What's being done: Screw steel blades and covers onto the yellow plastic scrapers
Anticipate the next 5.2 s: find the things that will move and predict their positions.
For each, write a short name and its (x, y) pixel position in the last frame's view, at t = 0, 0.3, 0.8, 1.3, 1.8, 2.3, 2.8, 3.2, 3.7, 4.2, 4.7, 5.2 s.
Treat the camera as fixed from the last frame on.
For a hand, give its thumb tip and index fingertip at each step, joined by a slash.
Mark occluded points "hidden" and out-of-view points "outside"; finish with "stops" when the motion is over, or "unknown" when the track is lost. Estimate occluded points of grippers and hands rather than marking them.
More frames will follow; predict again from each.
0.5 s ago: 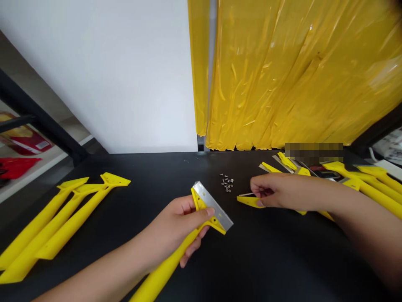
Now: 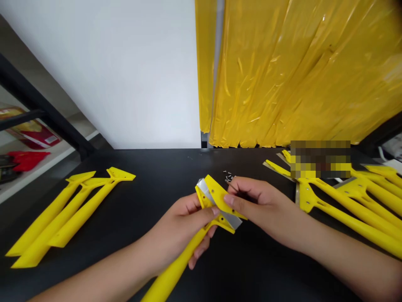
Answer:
yellow plastic scraper handle: (188, 250) (195, 246) (195, 249) (195, 244) (195, 246) (194, 246) (194, 245) (193, 246) (193, 246) (210, 205) (196, 235) (189, 238)
steel blade: (226, 216) (235, 219) (234, 218) (223, 196) (225, 199) (225, 199) (224, 199) (225, 201) (224, 199) (222, 185) (217, 178) (210, 179)
yellow plastic blade cover: (224, 199) (220, 203) (220, 204) (220, 201) (222, 205) (221, 205) (220, 205) (220, 207) (218, 206) (217, 193) (214, 186) (208, 188)
small red and purple screwdriver: (245, 197) (243, 200) (237, 198) (238, 194) (237, 195) (236, 195) (234, 195) (235, 196) (238, 197) (243, 191) (248, 184) (268, 169)
left hand: (222, 207)/(216, 219) (224, 212)/(219, 219) (226, 211)/(217, 222) (224, 204)/(218, 215) (224, 202)/(219, 218) (223, 203)/(219, 217) (222, 207)/(219, 217) (223, 209)/(221, 216) (222, 207)/(217, 219) (210, 210)/(216, 184) (217, 188)/(220, 204) (207, 186)/(213, 211)
right hand: (221, 202)/(234, 212) (220, 206)/(233, 212) (218, 206)/(232, 212) (221, 208)/(231, 208) (224, 208)/(229, 208) (222, 202)/(229, 208) (222, 201)/(228, 206) (222, 205)/(227, 207) (221, 205)/(230, 205) (222, 204)/(230, 209) (228, 189)/(233, 194) (257, 169)/(242, 165)

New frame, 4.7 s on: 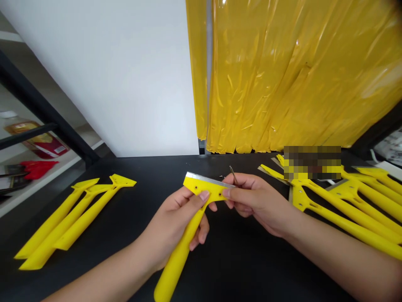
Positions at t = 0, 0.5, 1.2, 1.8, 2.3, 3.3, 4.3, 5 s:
yellow plastic scraper handle: (189, 233) (183, 236) (180, 234) (181, 235) (179, 236) (181, 236) (181, 235) (175, 228)
steel blade: (209, 180) (203, 182) (199, 182) (201, 183) (198, 182) (200, 183) (200, 182) (191, 176)
yellow plastic blade cover: (207, 188) (201, 190) (197, 190) (199, 192) (197, 190) (199, 191) (198, 191) (190, 183)
small red and purple screwdriver: (237, 185) (259, 172) (240, 183) (246, 192) (245, 193) (241, 195) (242, 196) (247, 171)
left hand: (209, 190)/(213, 205) (201, 189)/(206, 211) (198, 189)/(202, 209) (197, 190)/(201, 212) (196, 189)/(200, 210) (197, 189)/(201, 211) (202, 192)/(203, 215) (197, 185)/(193, 209)
right hand: (218, 190)/(224, 196) (249, 172)/(236, 169) (229, 192)/(232, 193) (221, 189)/(220, 197) (220, 189)/(221, 199) (217, 194)/(222, 201) (219, 193)/(220, 204) (237, 172)/(232, 173)

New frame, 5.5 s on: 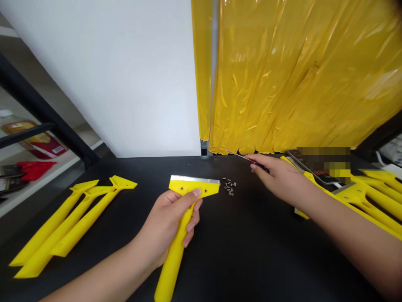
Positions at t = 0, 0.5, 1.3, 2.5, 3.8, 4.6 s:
steel blade: (195, 179) (196, 179) (196, 179) (204, 188) stops
yellow plastic blade cover: (194, 187) (194, 187) (195, 187) (202, 195) stops
small red and purple screwdriver: (256, 164) (250, 166) (250, 167) (244, 179) (244, 183) (242, 183)
small steel screw: hidden hidden (227, 178) (211, 197) stops
left hand: (200, 188)/(197, 213) (200, 188)/(196, 212) (200, 188)/(197, 212) (207, 195)/(203, 216) stops
right hand: (251, 168)/(247, 162) (247, 161)/(249, 165) (247, 162)/(249, 166) (245, 173)/(247, 177) (243, 177)/(246, 181) (242, 178)/(245, 182)

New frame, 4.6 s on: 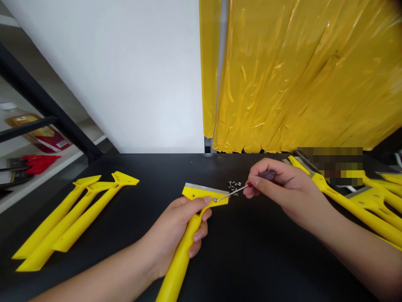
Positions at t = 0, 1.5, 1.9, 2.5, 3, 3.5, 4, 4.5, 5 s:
steel blade: (207, 189) (207, 191) (207, 190) (208, 191) (213, 193) (214, 194) stops
yellow plastic blade cover: (205, 195) (205, 198) (205, 197) (206, 198) (210, 201) (211, 202) stops
small red and purple screwdriver: (250, 184) hidden hidden hidden (263, 201) (261, 201) (260, 203) (259, 213) (258, 220)
small steel screw: (215, 200) (214, 201) (214, 200) (215, 201) (222, 207) stops
left hand: (211, 196)/(205, 219) (211, 198)/(204, 220) (211, 198)/(205, 219) (213, 199)/(205, 220) (217, 203)/(209, 227) (218, 204)/(209, 227) stops

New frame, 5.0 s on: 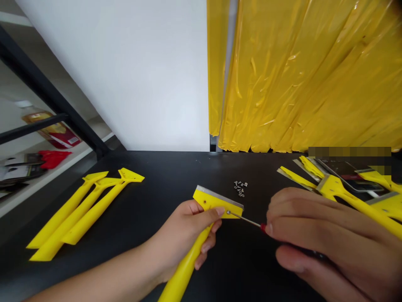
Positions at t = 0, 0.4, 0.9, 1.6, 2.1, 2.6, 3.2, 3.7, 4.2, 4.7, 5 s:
yellow plastic scraper handle: (194, 251) (194, 253) (194, 251) (194, 254) (193, 253) (193, 254) (194, 254) (193, 253) (181, 240) (176, 228) (176, 227)
steel blade: (220, 196) (221, 197) (221, 197) (221, 199) (220, 198) (221, 199) (221, 199) (219, 197) (205, 181) (198, 173) (198, 172)
yellow plastic blade cover: (217, 205) (217, 205) (218, 205) (218, 207) (217, 206) (218, 207) (218, 207) (216, 205) (203, 190) (196, 181) (195, 180)
small red and purple screwdriver: (268, 228) (267, 230) (268, 229) (268, 226) (270, 227) (268, 225) (273, 221) (267, 224) (252, 206) (248, 201) (247, 202)
small steel screw: (228, 212) (228, 214) (228, 213) (228, 216) (227, 216) (228, 215) (228, 215) (226, 214) (214, 196) (207, 186) (207, 185)
left hand: (225, 206)/(215, 231) (225, 207)/(215, 232) (226, 207)/(216, 233) (227, 211)/(216, 236) (223, 208)/(214, 234) (226, 209)/(214, 236) (227, 210)/(214, 235) (226, 208)/(213, 234) (214, 198)/(202, 225) (208, 189)/(193, 214) (207, 188)/(193, 213)
right hand: (273, 254)/(270, 247) (274, 253)/(276, 253) (277, 249)/(272, 249) (277, 242)/(268, 236) (280, 247)/(272, 239) (281, 246)/(271, 238) (284, 235)/(276, 235) (278, 235)/(269, 234) (261, 214)/(252, 210) (254, 207)/(252, 205) (255, 209)/(251, 208)

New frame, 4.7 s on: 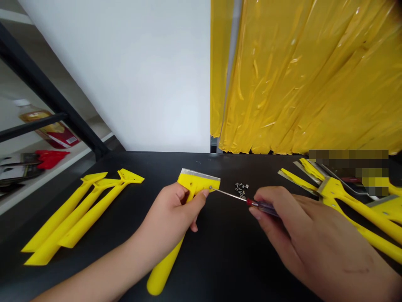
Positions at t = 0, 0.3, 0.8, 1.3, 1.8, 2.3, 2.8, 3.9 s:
left hand: (210, 190)/(196, 216) (210, 189)/(196, 215) (209, 189)/(196, 214) (210, 191)/(197, 214) (210, 191)/(197, 212) (210, 192)/(197, 214) (211, 192)/(198, 211) (212, 189)/(199, 207)
right hand: (258, 209)/(256, 206) (260, 211)/(255, 209) (255, 212)/(253, 209) (253, 210)/(257, 214) (251, 208)/(257, 211) (253, 211)/(258, 213) (251, 211)/(256, 215) (248, 201)/(244, 210)

